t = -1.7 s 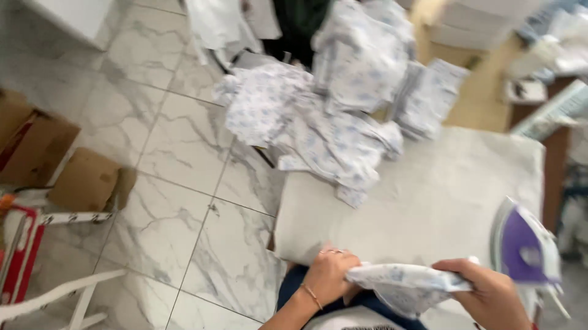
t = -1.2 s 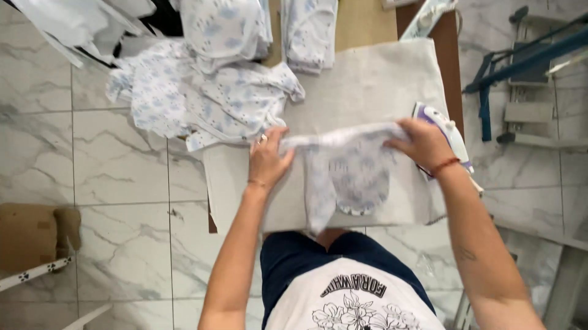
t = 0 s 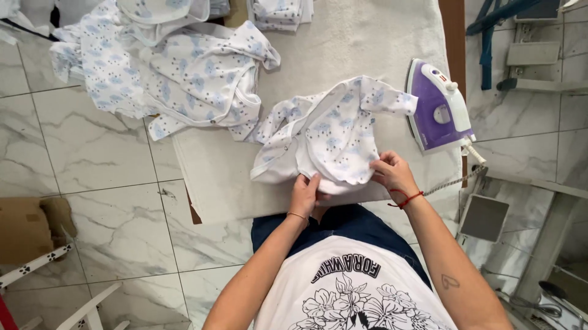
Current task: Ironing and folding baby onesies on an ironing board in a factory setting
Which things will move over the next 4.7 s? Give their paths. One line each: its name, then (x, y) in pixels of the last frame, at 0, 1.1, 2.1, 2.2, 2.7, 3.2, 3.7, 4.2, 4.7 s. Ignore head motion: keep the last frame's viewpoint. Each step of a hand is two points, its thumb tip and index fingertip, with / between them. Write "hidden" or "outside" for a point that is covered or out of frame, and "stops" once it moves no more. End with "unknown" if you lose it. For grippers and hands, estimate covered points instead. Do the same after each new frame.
white baby onesie with blue cloud print: (326, 138) (336, 136) (321, 121) (321, 121) (306, 129) (298, 128) (307, 133) (312, 123) (313, 128)
purple and white steam iron: (439, 108) (429, 165) (347, 134) (347, 121) (335, 122) (320, 144) (344, 133) (329, 144) (338, 138)
left hand: (319, 174)/(318, 178) (331, 113)/(327, 115) (314, 90)/(314, 83) (296, 130)/(293, 126) (301, 157)/(297, 148) (270, 152)/(273, 149) (287, 173)/(292, 171) (292, 156)/(295, 153) (292, 164)/(297, 161)
right hand: (369, 165)/(378, 160) (436, 170)/(448, 152) (346, 145)/(362, 119) (346, 129)/(363, 104) (343, 120)/(361, 95) (321, 140)/(340, 118) (347, 139)/(352, 108) (327, 140)/(348, 120) (335, 135)/(348, 111)

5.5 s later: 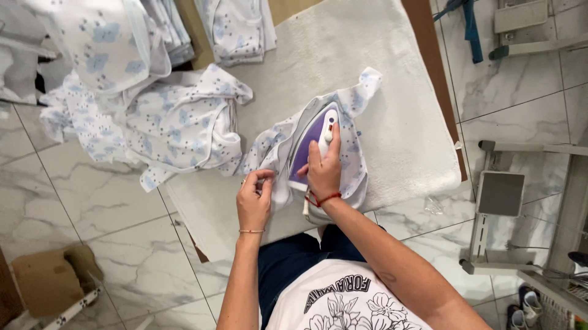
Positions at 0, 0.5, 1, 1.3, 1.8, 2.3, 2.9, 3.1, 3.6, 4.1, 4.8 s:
white baby onesie with blue cloud print: (289, 151) (318, 155) (325, 156) (322, 153) (309, 142) (315, 140) (313, 147) (318, 150) (318, 150) (318, 150) (314, 153)
purple and white steam iron: (315, 148) (363, 176) (424, 147) (427, 141) (427, 141) (427, 141) (427, 141) (425, 142) (366, 96) (396, 79) (426, 126)
left hand: (269, 178)/(272, 175) (285, 153)/(286, 149) (335, 104)/(324, 99) (333, 101)/(325, 98) (363, 103)/(365, 90) (362, 108)/(373, 86) (375, 112)/(396, 86) (378, 118)/(401, 74) (325, 135)/(326, 132) (300, 165)/(303, 161) (322, 206)/(319, 204)
right hand: (313, 140)/(338, 120) (364, 195)/(355, 166) (428, 113)/(440, 96) (376, 76)/(377, 65) (394, 86)/(395, 71) (394, 75)/(390, 66) (431, 103)/(439, 94) (422, 138)/(441, 121) (361, 92)/(364, 70) (388, 62)/(402, 44) (362, 191)/(366, 176)

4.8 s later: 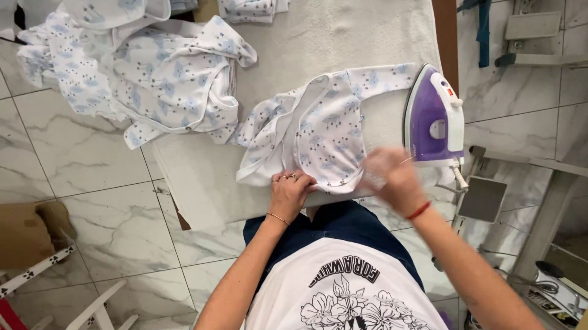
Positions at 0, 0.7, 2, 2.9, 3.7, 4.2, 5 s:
white baby onesie with blue cloud print: (314, 133) (315, 128) (315, 128) (313, 131) (308, 135) (308, 134) (309, 145)
left hand: (317, 187)/(313, 185) (330, 191)/(323, 187) (327, 187)/(320, 182) (318, 191)/(316, 188) (278, 144)/(272, 131) (280, 142)/(271, 135) (262, 141)/(260, 136)
right hand: (360, 177)/(367, 161) (343, 189)/(341, 182) (343, 185)/(346, 182) (326, 191)/(330, 187) (287, 132)/(291, 131) (280, 132)/(282, 124) (288, 119)/(267, 81)

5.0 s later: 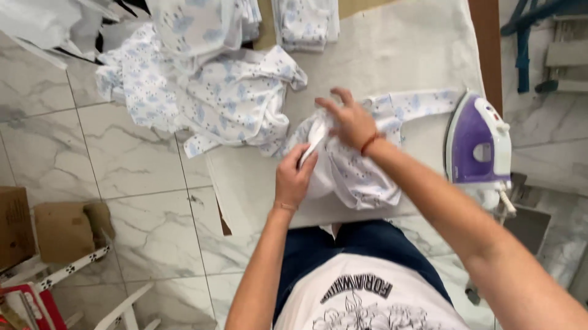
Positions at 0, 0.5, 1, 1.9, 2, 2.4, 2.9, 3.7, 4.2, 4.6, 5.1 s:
white baby onesie with blue cloud print: (354, 160) (415, 119) (366, 130) (358, 127) (357, 124) (377, 121) (376, 124) (386, 117) (379, 112) (382, 116) (380, 119)
purple and white steam iron: (479, 142) (479, 142) (479, 142) (429, 195) (391, 200) (369, 198) (370, 196) (386, 175) (389, 169) (374, 157) (374, 167)
left hand: (315, 154)/(313, 149) (391, 203)/(404, 199) (373, 209)/(374, 202) (411, 136)/(424, 132) (416, 138)/(416, 141) (417, 135)/(428, 139) (412, 153)/(420, 141) (318, 149)/(310, 147) (338, 137)/(326, 135) stops
right hand: (334, 135)/(319, 101) (514, 92)/(506, 97) (486, 150)/(526, 140) (423, 202)/(461, 191) (382, 211)/(419, 201) (367, 208)/(386, 208) (367, 201)/(388, 202) (388, 179)/(413, 174) (393, 171)/(420, 166) (377, 159)/(404, 158) (376, 170)/(403, 165)

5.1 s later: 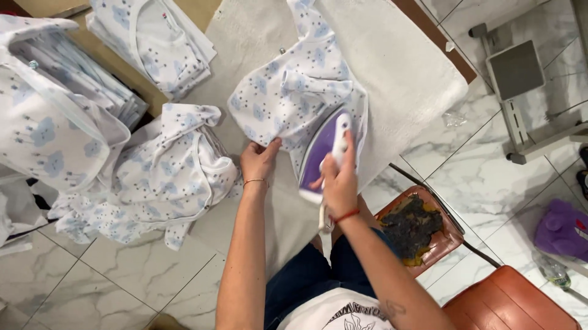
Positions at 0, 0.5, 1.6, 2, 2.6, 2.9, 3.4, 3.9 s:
white baby onesie with blue cloud print: (301, 103) (299, 105) (295, 111) (297, 114) (301, 121) (299, 124) (300, 121) (295, 129)
purple and white steam iron: (326, 154) (342, 184) (411, 91) (415, 88) (349, 132) (330, 148) (378, 140) (386, 138)
left hand: (279, 141)/(270, 146) (277, 145)/(266, 149) (298, 147)/(293, 141) (310, 149)/(304, 148) (367, 174)/(369, 173) (370, 179)/(373, 178) (365, 188)/(367, 188) (361, 192)/(364, 194)
right hand: (329, 156)/(351, 131) (351, 183)/(354, 158) (419, 98)/(400, 68) (417, 92)/(401, 63) (359, 153)/(326, 145) (339, 167)/(309, 161) (390, 158)/(361, 150) (398, 154)/(368, 142)

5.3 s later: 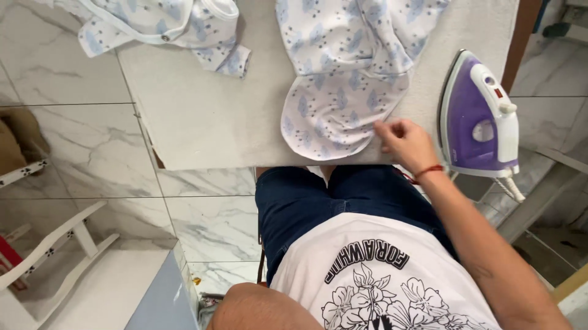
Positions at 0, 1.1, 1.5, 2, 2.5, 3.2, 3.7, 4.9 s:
white baby onesie with blue cloud print: (349, 64) (411, 119) (419, 117) (378, 138) (381, 146) (348, 106) (335, 3) outside
left hand: (376, 179)/(369, 178) (394, 161)/(394, 152) (404, 176)/(396, 166) (387, 162)/(388, 153) (362, 119)/(364, 136) (303, 98)/(283, 88) (318, 79)/(310, 86) (365, 124)/(371, 100)
right hand: (374, 124)/(383, 133) (442, 152)/(432, 111) (442, 159)/(440, 106) (492, 154)/(432, 78) (448, 105)/(424, 86) (531, 47)/(529, 13) (416, 124)/(398, 126) outside

